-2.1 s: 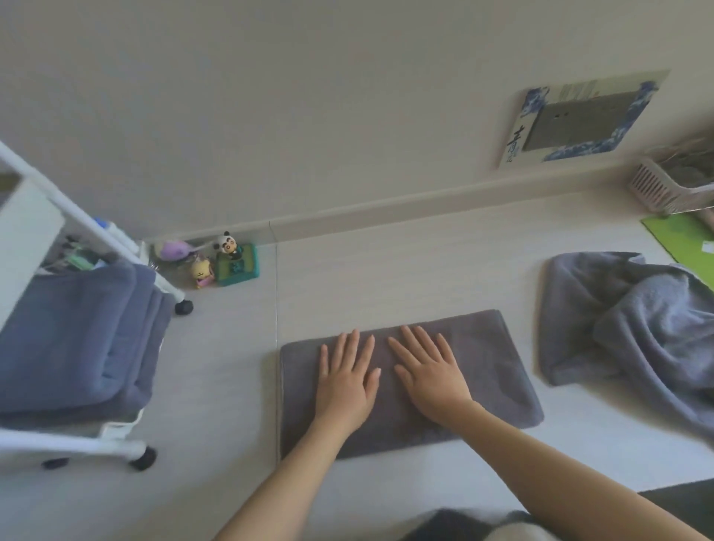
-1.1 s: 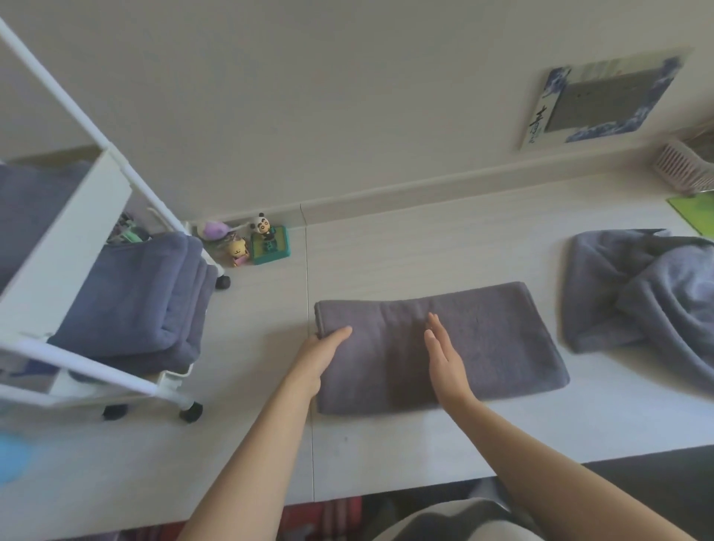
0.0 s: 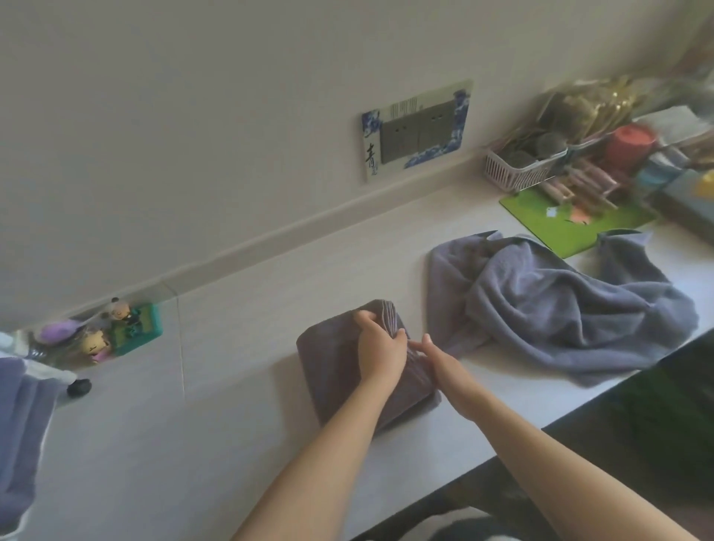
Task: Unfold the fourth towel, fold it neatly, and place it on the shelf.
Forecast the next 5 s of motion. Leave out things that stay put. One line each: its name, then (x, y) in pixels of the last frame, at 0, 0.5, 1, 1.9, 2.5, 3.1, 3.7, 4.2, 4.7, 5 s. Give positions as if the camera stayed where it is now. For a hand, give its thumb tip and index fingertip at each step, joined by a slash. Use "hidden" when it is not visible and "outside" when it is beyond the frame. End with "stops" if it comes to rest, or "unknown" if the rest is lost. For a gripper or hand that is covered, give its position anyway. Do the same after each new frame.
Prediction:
gray-purple towel: (366, 366) (363, 379) (368, 378) (244, 377) outside outside outside outside outside outside
left hand: (400, 329)/(378, 318) (375, 351)/(359, 329) (367, 350)/(348, 327) (179, 414)/(193, 401) outside outside outside outside outside outside
right hand: (416, 336)/(397, 343) (411, 364)/(397, 317) (386, 355)/(387, 319) (241, 372)/(250, 357) outside outside outside outside outside outside

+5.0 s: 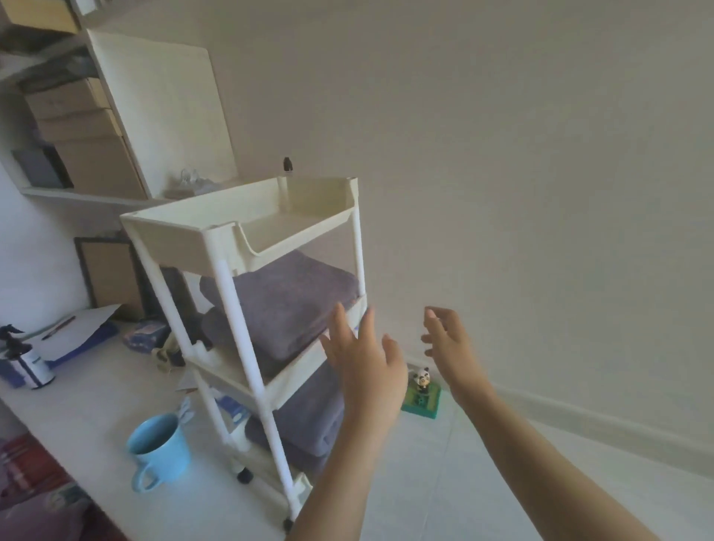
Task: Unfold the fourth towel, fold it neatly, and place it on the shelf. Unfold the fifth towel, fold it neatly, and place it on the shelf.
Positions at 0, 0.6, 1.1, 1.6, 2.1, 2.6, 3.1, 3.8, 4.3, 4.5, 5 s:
left hand: (381, 332)/(368, 301) outside outside outside outside outside outside outside outside outside (449, 506)/(437, 479)
right hand: (427, 310)/(422, 310) outside outside outside outside outside outside outside outside outside outside

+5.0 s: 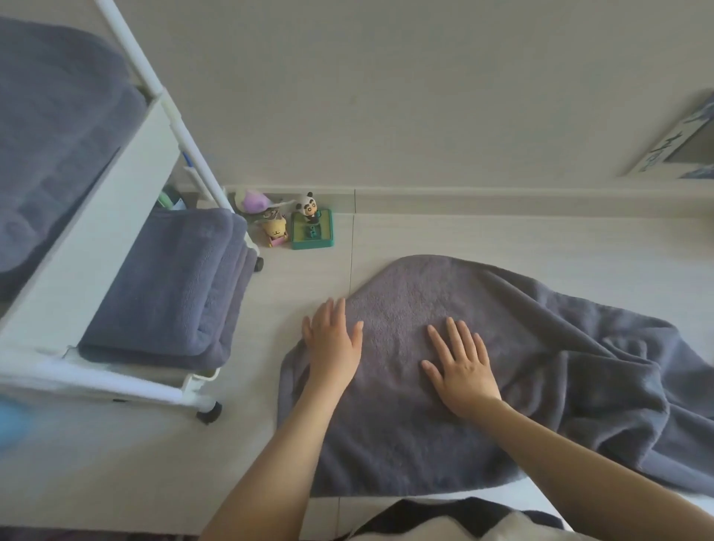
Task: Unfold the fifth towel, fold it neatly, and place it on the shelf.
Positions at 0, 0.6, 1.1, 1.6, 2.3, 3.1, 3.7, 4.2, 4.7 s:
gray-purple towel: (513, 377) (510, 376) (514, 377) (502, 368) (501, 370) (535, 391) (578, 390) (597, 390) (594, 383)
left hand: (358, 320)/(341, 301) (402, 323)/(390, 312) (392, 313)/(384, 311) (341, 254)/(336, 251) (372, 312)/(353, 288) (483, 398)/(463, 361) (573, 394)/(542, 356) (574, 394)/(541, 360) (576, 361)/(537, 331)
right hand: (425, 356)/(433, 324) (444, 347)/(455, 322) (445, 348)/(457, 325) (444, 348)/(454, 324) (433, 347)/(438, 327) (577, 419)/(583, 386) (664, 474)/(633, 446) (667, 394)/(640, 367) (677, 357)/(651, 332)

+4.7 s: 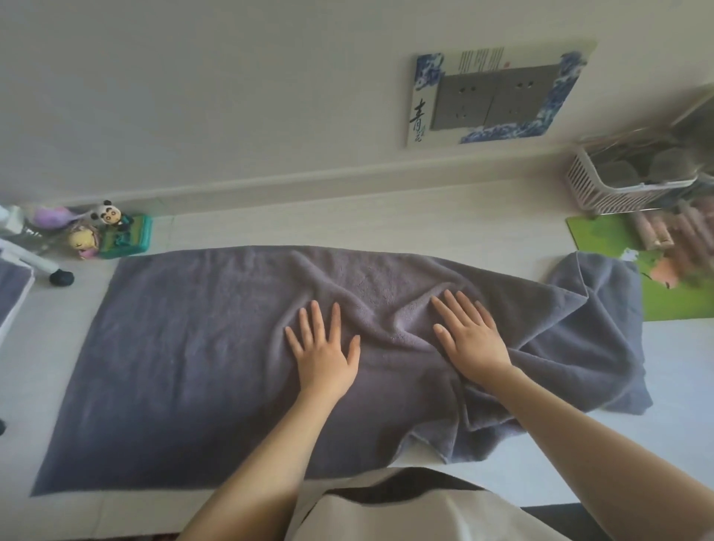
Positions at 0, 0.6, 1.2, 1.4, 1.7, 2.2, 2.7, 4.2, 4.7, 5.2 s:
gray-purple towel: (357, 357) (365, 340) (369, 337) (359, 338) (388, 327) (465, 327) (534, 329) (393, 336) (193, 372) (235, 364)
left hand: (355, 337)/(333, 311) (354, 293)/(331, 269) (402, 280)/(384, 253) (451, 284)/(436, 255) (544, 299)/(520, 280) (694, 330)/outside outside (437, 125)/(448, 145) (63, 225)/(79, 242) (107, 363)/(114, 368)
right hand: (436, 322)/(436, 299) (431, 305)/(430, 288) (551, 311)/(565, 296) (620, 328)/(658, 345) (645, 341)/(635, 362) (706, 351)/(700, 350) (699, 355)/(674, 370) (481, 214)/(462, 246) (31, 314)/(46, 337) (98, 385)/(113, 403)

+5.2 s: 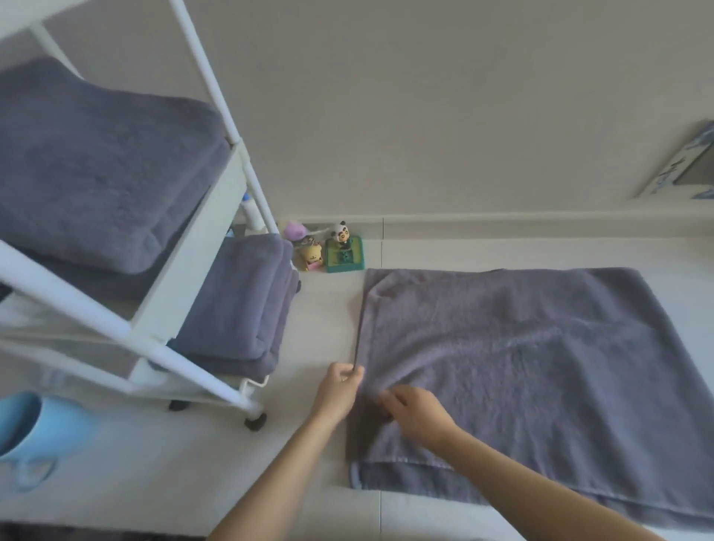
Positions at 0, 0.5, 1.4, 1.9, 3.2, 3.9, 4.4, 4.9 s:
gray-purple towel: (524, 385) (529, 392) (534, 385) (544, 396) (528, 397) (512, 387) (537, 389) (533, 392)
left hand: (362, 369)/(356, 376) (368, 411)/(364, 428) (366, 401)/(371, 396) (363, 436)/(356, 457) (458, 446)/(438, 417) (526, 443)/(513, 397) (601, 518)/(585, 488) (613, 520)/(594, 505)
right hand: (384, 389)/(385, 410) (443, 428)/(438, 432) (503, 443)/(523, 441) (560, 477)/(547, 455) (549, 493)/(552, 458) outside outside outside

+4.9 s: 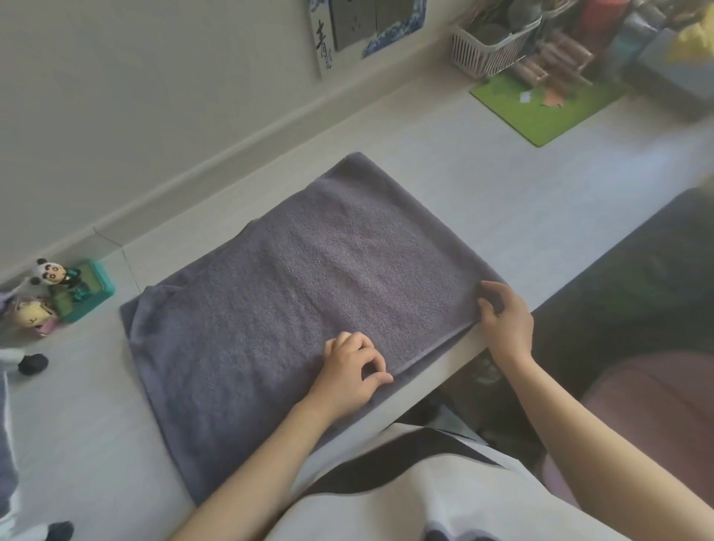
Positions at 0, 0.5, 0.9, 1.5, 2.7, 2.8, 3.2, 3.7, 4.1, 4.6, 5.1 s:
gray-purple towel: (307, 312) (307, 313) (307, 312) (332, 303) (332, 278) (333, 278) (334, 281) (327, 293) (328, 294) (348, 301) (386, 273)
left hand: (392, 373)/(382, 370) (355, 349)/(347, 315) (336, 353)/(325, 319) (295, 337)/(277, 309) (145, 306)/(144, 310) (150, 307)/(140, 304) (216, 312)/(199, 292) (214, 381)/(233, 377) (216, 411)/(241, 381) (259, 373)/(257, 372) (327, 289)/(307, 294)
right hand: (484, 299)/(481, 281) (454, 299)/(452, 277) (431, 302)/(434, 272) (374, 322)/(369, 286) (300, 333)/(298, 304) (300, 334)/(298, 304) (298, 331)/(297, 303) (233, 456)/(241, 417) (236, 422)/(242, 415) (332, 367)/(337, 364) (438, 292)/(445, 295)

